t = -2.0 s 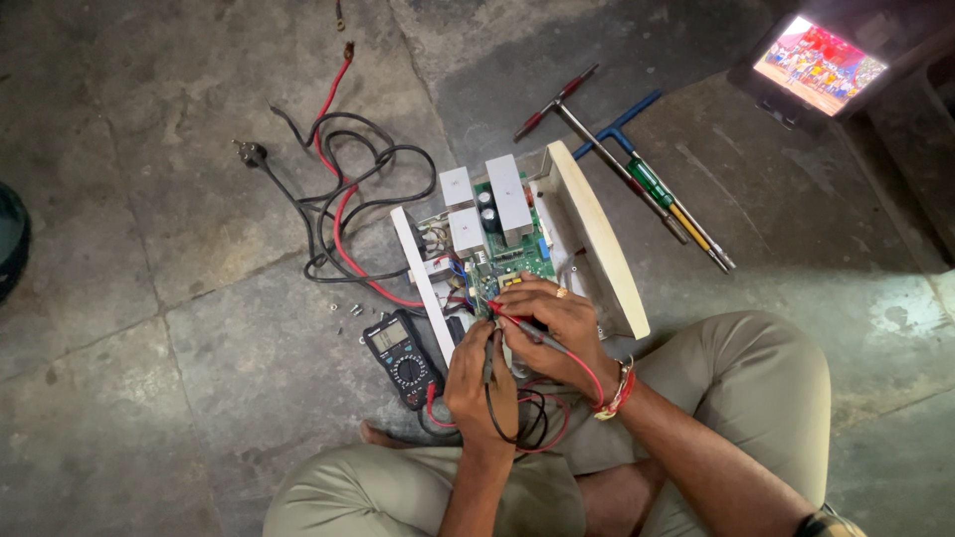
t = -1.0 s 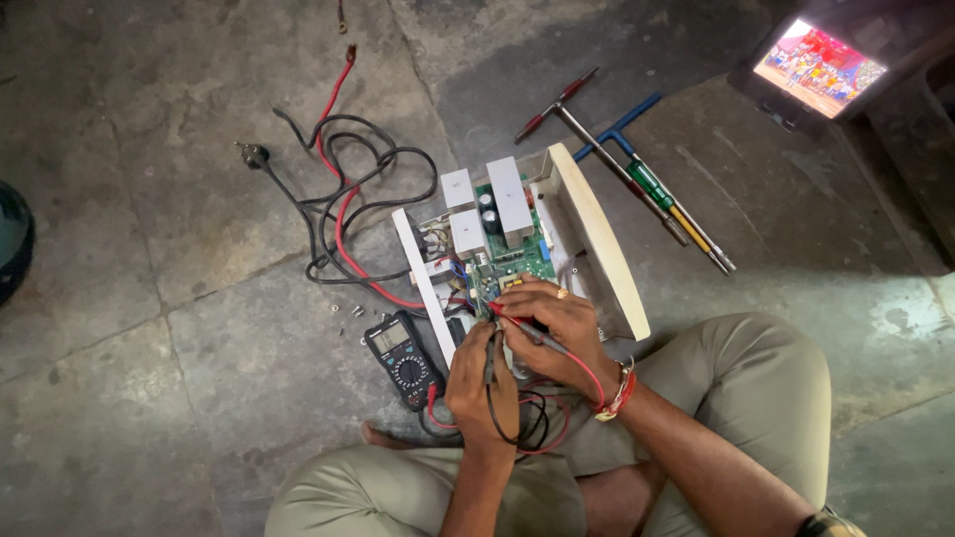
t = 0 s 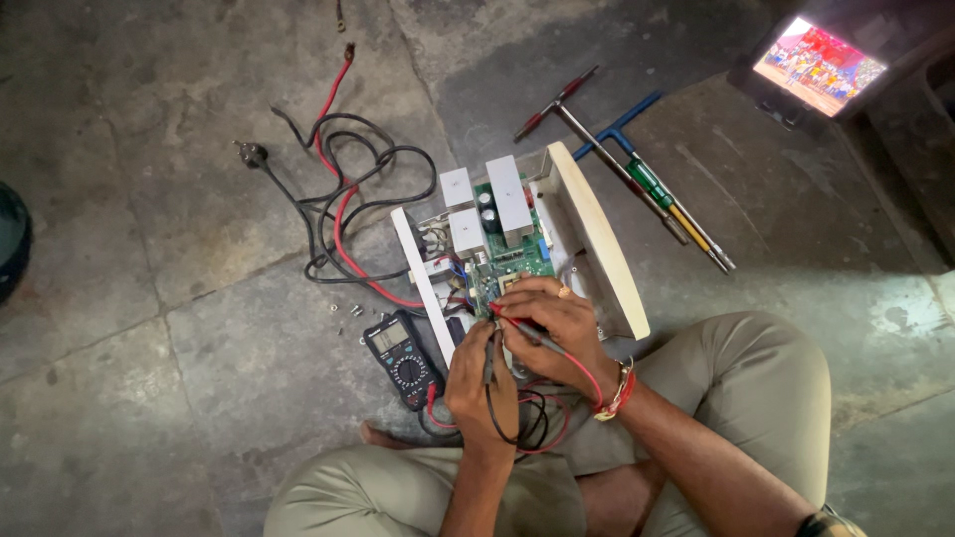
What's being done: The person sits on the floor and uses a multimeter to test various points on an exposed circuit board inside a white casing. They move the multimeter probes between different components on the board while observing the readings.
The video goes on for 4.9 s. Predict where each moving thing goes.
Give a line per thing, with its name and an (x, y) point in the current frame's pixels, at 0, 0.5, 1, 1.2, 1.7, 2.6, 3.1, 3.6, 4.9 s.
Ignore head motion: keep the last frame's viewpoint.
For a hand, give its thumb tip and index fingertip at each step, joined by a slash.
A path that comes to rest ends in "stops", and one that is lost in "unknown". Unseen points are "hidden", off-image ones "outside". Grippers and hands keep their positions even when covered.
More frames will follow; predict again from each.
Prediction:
black multimeter probe: (489, 357) (488, 357) (488, 357) (488, 357) (490, 356) (490, 358) (489, 358) (489, 358) (439, 278)
left hand: (494, 341)/(485, 324) (495, 340)/(486, 324) (494, 338)/(486, 324) (493, 340)/(485, 324) (493, 344)/(486, 324) (492, 344)/(485, 324) (492, 344)/(486, 324) (493, 342)/(486, 324) (453, 269)/(447, 258)

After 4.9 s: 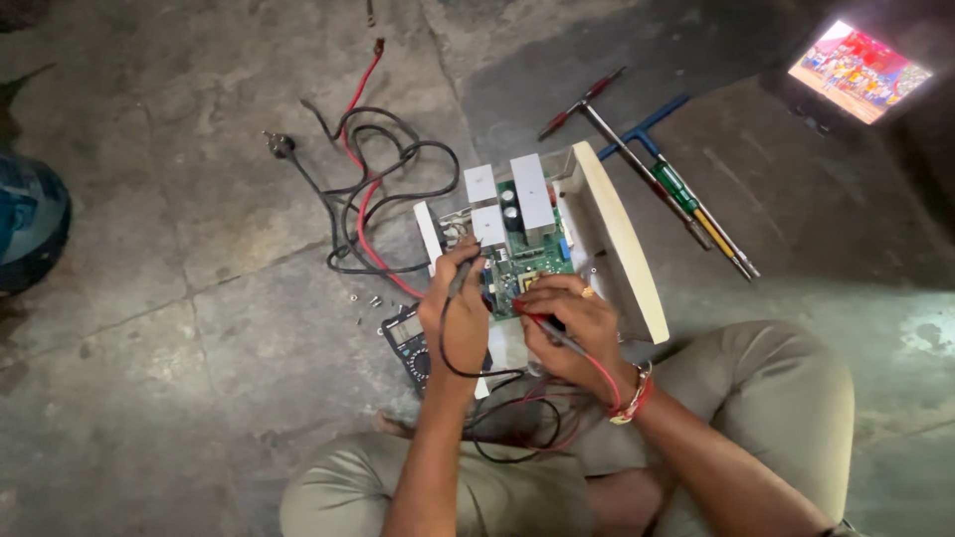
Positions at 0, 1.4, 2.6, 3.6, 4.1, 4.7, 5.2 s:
black multimeter probe: (463, 273) (482, 283) stops
left hand: (477, 264)/(471, 253) (478, 280)/(477, 258) (479, 284)/(481, 256) (485, 273)/(480, 257) stops

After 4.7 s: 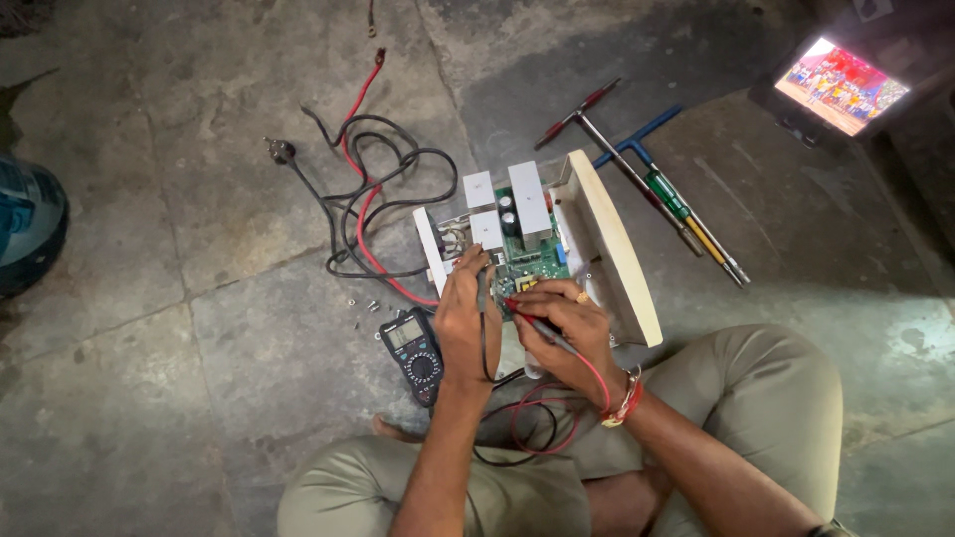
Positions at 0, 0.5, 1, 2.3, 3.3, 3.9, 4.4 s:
black multimeter probe: (482, 286) (483, 286) (476, 274) (436, 230) (438, 230) (415, 238) hidden
left hand: (484, 276)/(480, 261) (485, 272)/(480, 261) (480, 269)/(479, 249) (457, 237)/(465, 229) (457, 237)/(464, 231) (428, 251)/(436, 247) (258, 435)/(263, 434)
right hand: (518, 320)/(518, 306) (518, 319)/(518, 301) (520, 318)/(522, 303) (527, 311)/(528, 295) (518, 311)/(518, 297) (499, 323)/(496, 311) (375, 511)/(366, 501)

